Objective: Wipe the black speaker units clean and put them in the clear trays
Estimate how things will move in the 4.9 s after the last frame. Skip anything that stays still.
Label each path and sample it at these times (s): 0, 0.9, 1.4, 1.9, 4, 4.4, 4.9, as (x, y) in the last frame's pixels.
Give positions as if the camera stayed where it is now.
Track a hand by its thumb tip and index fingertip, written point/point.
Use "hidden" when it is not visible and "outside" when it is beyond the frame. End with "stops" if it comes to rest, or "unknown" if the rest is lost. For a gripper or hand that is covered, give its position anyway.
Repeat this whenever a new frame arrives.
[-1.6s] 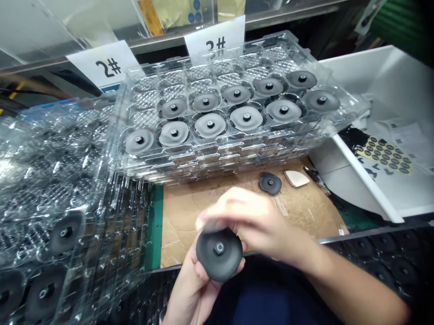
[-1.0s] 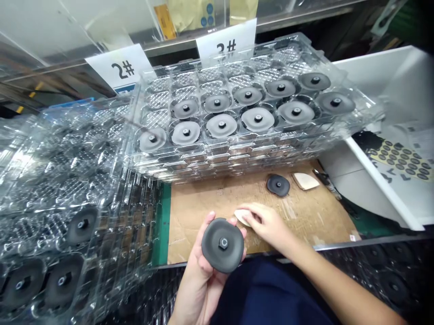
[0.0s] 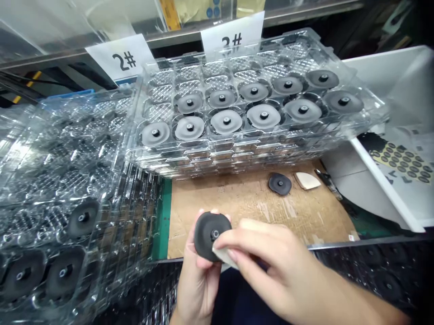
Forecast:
black speaker unit: (214, 236) (211, 264) (232, 265) (225, 248) (212, 253) (208, 253) (203, 254)
cream wedge-shaped sponge: (225, 255) (243, 228) (233, 230) (214, 232) hidden (200, 249) (237, 217)
left hand: (208, 245)/(200, 215) (184, 280)/(205, 231) (218, 260)/(228, 240) (210, 256)/(214, 219) (187, 273)/(205, 226) unknown
right hand: (227, 254)/(208, 255) (245, 221)/(238, 221) (233, 249)/(219, 249) (236, 235)/(218, 240) (233, 226)/(226, 226) (229, 255)/(202, 256) (241, 215)/(233, 209)

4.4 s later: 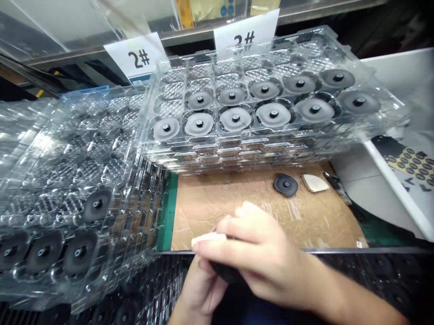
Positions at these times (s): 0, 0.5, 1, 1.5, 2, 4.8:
black speaker unit: (215, 245) (210, 244) (226, 238) (224, 244) (223, 269) hidden
cream wedge-shaped sponge: (207, 239) (242, 214) stops
right hand: (236, 246)/(210, 245) (246, 213)/(238, 206) unknown

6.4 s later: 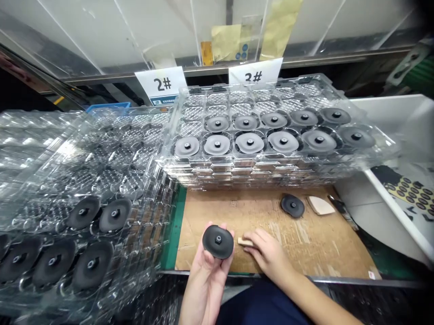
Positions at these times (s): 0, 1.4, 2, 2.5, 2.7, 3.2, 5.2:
black speaker unit: (218, 241) hidden (242, 246) (230, 241) (243, 242) (237, 262) (239, 271)
cream wedge-shaped sponge: (245, 242) hidden (251, 228) (248, 258) (275, 231) (235, 275) hidden
right hand: (248, 243)/(243, 238) (260, 243)/(243, 242) (255, 234)/(251, 221) (256, 250)/(243, 241) (277, 238)/(267, 219) (263, 277)/(242, 271) (255, 255)/(234, 252)

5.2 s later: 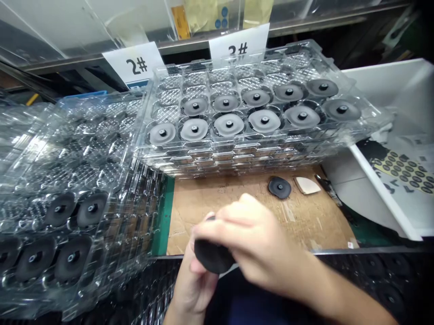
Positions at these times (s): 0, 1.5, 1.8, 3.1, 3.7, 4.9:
black speaker unit: (214, 254) (225, 279) (223, 278) (211, 229) (210, 252) (208, 226)
cream wedge-shaped sponge: hidden (215, 263) (230, 316) (241, 235) (201, 230) (246, 253)
left hand: (197, 258)/(206, 218) (218, 265)/(230, 247) (225, 286)/(249, 252) (196, 234)/(208, 215) (212, 244)/(215, 222) (202, 233)/(197, 204)
right hand: (222, 239)/(202, 237) (228, 274)/(210, 299) outside (245, 226)/(238, 223) (222, 252)/(203, 241) (244, 247)/(233, 249)

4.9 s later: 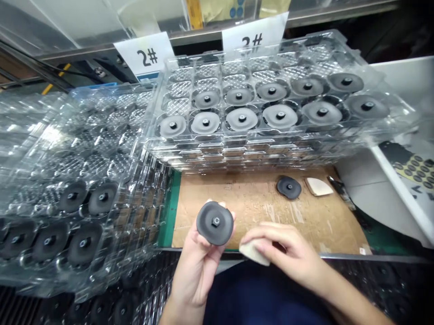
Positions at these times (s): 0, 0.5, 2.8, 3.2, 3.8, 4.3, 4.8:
black speaker unit: (215, 223) (222, 224) hidden hidden (219, 228) (223, 245) (228, 265)
cream wedge-shaped sponge: (254, 252) (258, 221) (208, 280) (207, 268) (207, 249) (241, 233) hidden
left hand: (210, 229)/(204, 200) (201, 232)/(214, 205) unknown
right hand: (253, 246)/(240, 248) (261, 219)/(251, 214) (239, 288)/(215, 284) (240, 228)/(220, 228) (232, 260)/(210, 249) (256, 240)/(236, 234) (231, 246)/(212, 253)

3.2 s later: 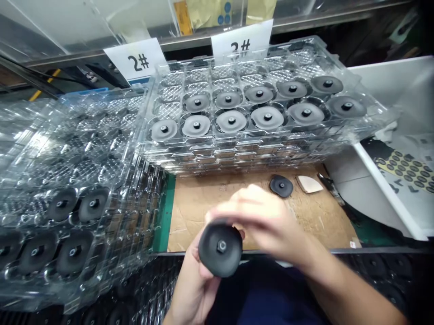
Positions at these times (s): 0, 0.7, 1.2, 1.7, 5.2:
black speaker unit: hidden (215, 229) (219, 245) (223, 265) (167, 105)
cream wedge-shaped sponge: (199, 267) (199, 249) (234, 232) hidden (228, 212)
right hand: (231, 227)/(212, 227) (222, 258)/(201, 248) (246, 238)/(228, 232) (222, 244)/(203, 252) (414, 92)/(419, 33)

